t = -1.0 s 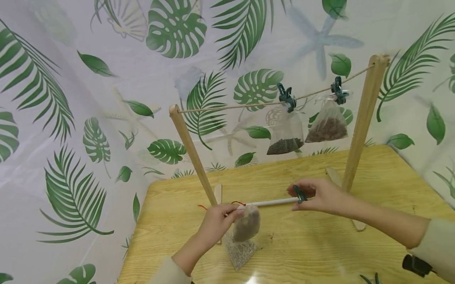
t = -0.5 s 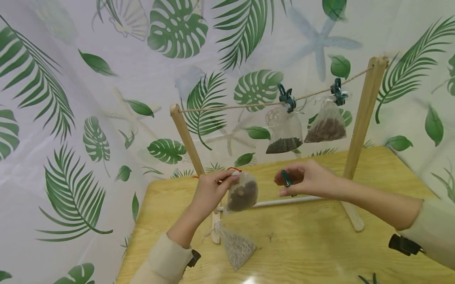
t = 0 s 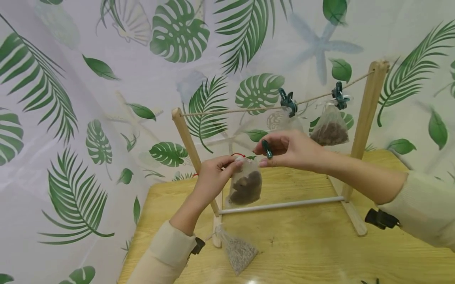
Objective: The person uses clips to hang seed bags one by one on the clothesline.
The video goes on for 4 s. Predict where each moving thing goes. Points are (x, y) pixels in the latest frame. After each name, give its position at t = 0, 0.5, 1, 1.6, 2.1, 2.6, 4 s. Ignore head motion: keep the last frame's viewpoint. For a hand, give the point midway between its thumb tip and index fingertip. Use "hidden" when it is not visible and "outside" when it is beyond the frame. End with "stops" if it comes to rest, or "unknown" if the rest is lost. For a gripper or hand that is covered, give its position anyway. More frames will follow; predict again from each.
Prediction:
mesh bag of dark seeds with red drawstring: (246, 184) (248, 163) (250, 150) (253, 144) (254, 146) (256, 147) (256, 149)
dark green plastic clip: (267, 149) (258, 120) (254, 108) (251, 112) stops
left hand: (249, 161) (253, 139) (254, 123) (251, 115) (253, 120) (252, 130) (245, 215)
right hand: (263, 158) (253, 129) (247, 98) (246, 105) (247, 106) (254, 101) (300, 202)

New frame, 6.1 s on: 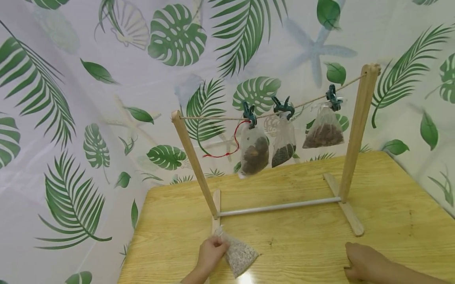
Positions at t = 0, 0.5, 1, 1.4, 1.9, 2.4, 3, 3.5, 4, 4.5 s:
mesh bag of pale seeds: (240, 255) (241, 255) (242, 253) (241, 249) (230, 219) (216, 187) (214, 169) (220, 154) (217, 152) (221, 150)
dark green plastic clip: hidden (339, 248) (328, 233) (317, 214) (305, 198) (290, 181) (247, 140) (217, 109) (207, 114) (209, 121)
left hand: (235, 238) (237, 234) (241, 231) (246, 230) (237, 207) (222, 174) (220, 150) (223, 135) stops
right hand: (345, 257) (331, 245) (319, 232) (313, 216) (299, 200) (286, 186) (249, 144) (218, 102) (212, 105) (211, 113)

